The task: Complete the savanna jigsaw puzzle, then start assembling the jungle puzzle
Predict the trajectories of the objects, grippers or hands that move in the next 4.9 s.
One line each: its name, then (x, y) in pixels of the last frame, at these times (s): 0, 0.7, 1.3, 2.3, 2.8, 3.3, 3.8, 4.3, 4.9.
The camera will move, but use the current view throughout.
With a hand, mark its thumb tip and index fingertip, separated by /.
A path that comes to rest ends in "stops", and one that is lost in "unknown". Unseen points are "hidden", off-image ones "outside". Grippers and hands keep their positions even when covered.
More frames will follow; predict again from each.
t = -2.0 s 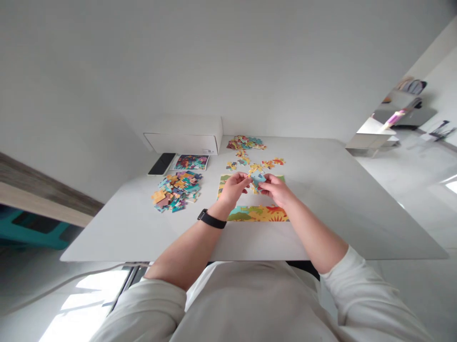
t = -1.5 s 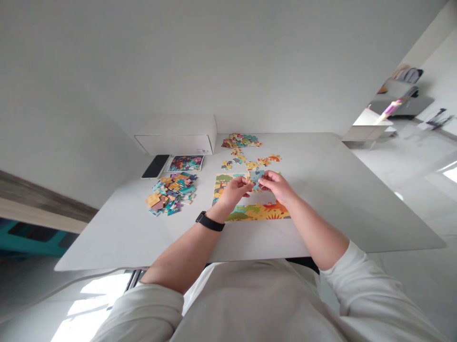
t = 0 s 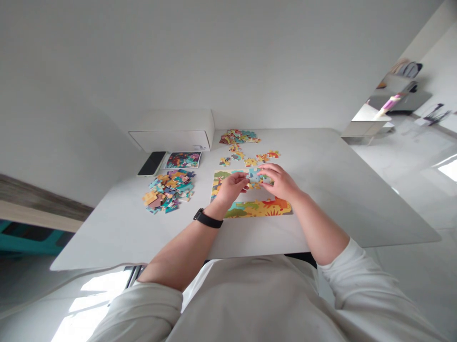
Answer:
blue elephant puzzle piece: (256, 176) (261, 180) stops
left hand: (252, 178)/(248, 177) (253, 192)/(257, 186) (259, 199)/(264, 191) (262, 199)/(264, 187) (262, 199)/(264, 188) (264, 199)/(265, 188) (254, 185)/(257, 181) (193, 151)/(200, 166) (188, 153)/(193, 163)
right hand: (261, 182)/(255, 176) (271, 186)/(265, 182) (271, 187)/(265, 183) (271, 186)/(264, 183) (280, 182)/(268, 183) (280, 182)/(269, 185) (278, 181)/(268, 183) (268, 162)/(269, 165) (244, 151)/(248, 153)

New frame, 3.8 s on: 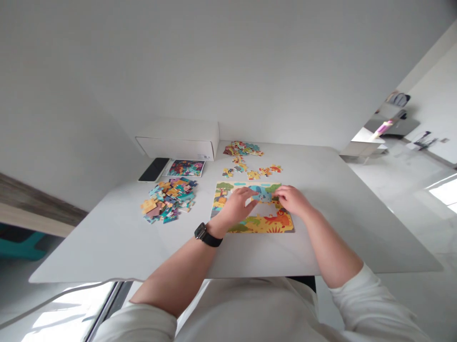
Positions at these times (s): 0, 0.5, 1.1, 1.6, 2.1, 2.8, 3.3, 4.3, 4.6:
gray and yellow hippo puzzle piece: (241, 167) (241, 167) (241, 167) (240, 168) (243, 167) (251, 195) (250, 196) (240, 200) (236, 204)
left hand: (257, 200)/(260, 196) (200, 162)/(205, 177) (195, 163)/(199, 174) (192, 165)/(197, 173) (199, 162)/(203, 171) (248, 188)/(245, 187) (246, 192)/(242, 193) (235, 191)/(233, 194) (234, 197)/(232, 198)
right hand: (280, 196)/(270, 197) (270, 177)/(272, 180) (248, 163)/(251, 166) (239, 175)/(245, 167) (246, 165)/(248, 162) (253, 191)/(257, 187) (254, 192)/(255, 189) (247, 206)/(243, 200) (243, 210)/(240, 204)

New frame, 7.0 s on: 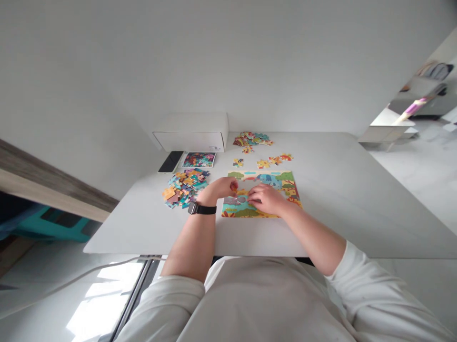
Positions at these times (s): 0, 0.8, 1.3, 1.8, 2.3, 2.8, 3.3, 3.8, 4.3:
yellow and dark blue puzzle piece: (239, 162) (239, 162) (237, 162) (245, 156) (255, 177) (259, 177) (258, 179) (257, 184) (256, 192)
left hand: (233, 196)/(236, 190) (233, 160)/(233, 160) (237, 167)/(235, 161) (246, 155)/(244, 152) (254, 168)/(251, 170) (258, 176)/(253, 175) (255, 177)/(252, 176) (253, 181)/(251, 183) (251, 189)/(249, 191)
right hand: (249, 202)/(246, 203) (268, 179)/(264, 180) (264, 182)/(261, 184) (267, 180)/(261, 180) (260, 181)/(261, 184) (262, 179)/(262, 182) (262, 181)/(262, 181) (261, 185)/(259, 178) (259, 192)/(258, 190)

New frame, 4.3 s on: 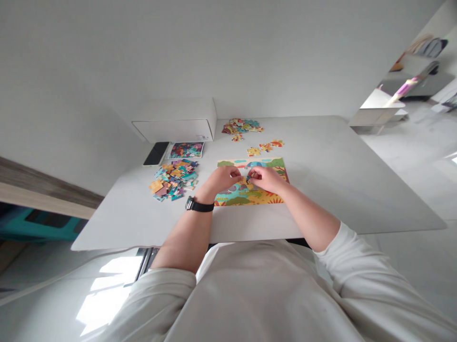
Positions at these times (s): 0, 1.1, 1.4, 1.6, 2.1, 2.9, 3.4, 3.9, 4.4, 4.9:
left hand: (241, 178)/(239, 179) (241, 180)/(240, 181) (240, 181)/(241, 180) (240, 182)/(241, 180) (243, 188)/(241, 181) (244, 190)/(240, 181) (235, 168)/(240, 169) (227, 152)/(230, 164) (229, 154)/(231, 159) (235, 156)/(235, 157)
right hand: (250, 181)/(248, 178) (249, 182)/(248, 179) (250, 182)/(249, 180) (250, 183)/(248, 178) (250, 188)/(248, 182) (251, 189)/(249, 182) (266, 161)/(272, 170) (269, 149)/(265, 141) (267, 153)/(266, 142) (268, 147)/(271, 149)

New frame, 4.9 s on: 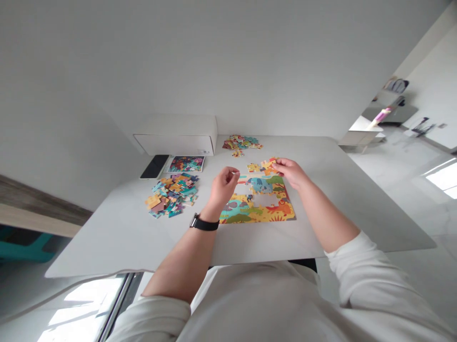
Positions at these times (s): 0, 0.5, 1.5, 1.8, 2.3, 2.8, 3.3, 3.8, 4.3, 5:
yellow and orange puzzle piece: (270, 166) (259, 184) (261, 188) (262, 191) (267, 190) (260, 181) (235, 179) (234, 189) stops
left hand: (238, 173)/(238, 174) (252, 185)/(249, 183) (251, 188)/(251, 187) (253, 190)/(254, 188) (228, 166)/(229, 172) (217, 163)/(215, 167) (218, 176)/(218, 176) (223, 185)/(217, 180) (225, 188)/(217, 179) (225, 189)/(218, 180)
right hand: (269, 165)/(272, 167) (262, 180)/(264, 183) (265, 180)/(264, 181) (264, 185)/(264, 185) (266, 185)/(268, 184) (262, 174)/(264, 173) (237, 173)/(239, 172) (235, 184)/(236, 184) (236, 185)/(238, 185) (239, 187)/(237, 184)

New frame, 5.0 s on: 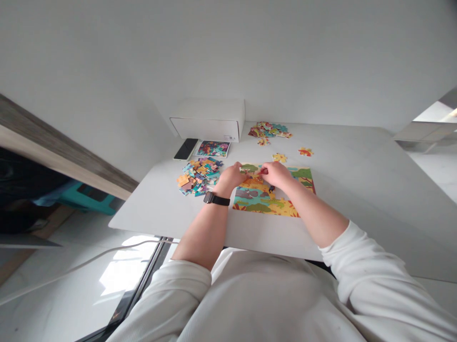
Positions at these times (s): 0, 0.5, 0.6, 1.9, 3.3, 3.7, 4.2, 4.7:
left hand: (247, 176)/(241, 167) (247, 177)/(241, 167) (247, 177)/(241, 167) (250, 179)/(254, 175) (263, 156)/(260, 171) (260, 154)/(260, 169) (262, 156)/(262, 171) (271, 162)/(266, 167)
right hand: (261, 176)/(260, 173) (261, 182)/(257, 177) (261, 182)/(257, 176) (261, 184)/(257, 178) (308, 152)/(309, 147) (304, 157)/(307, 151) (306, 155)/(309, 147) (309, 157)/(309, 153)

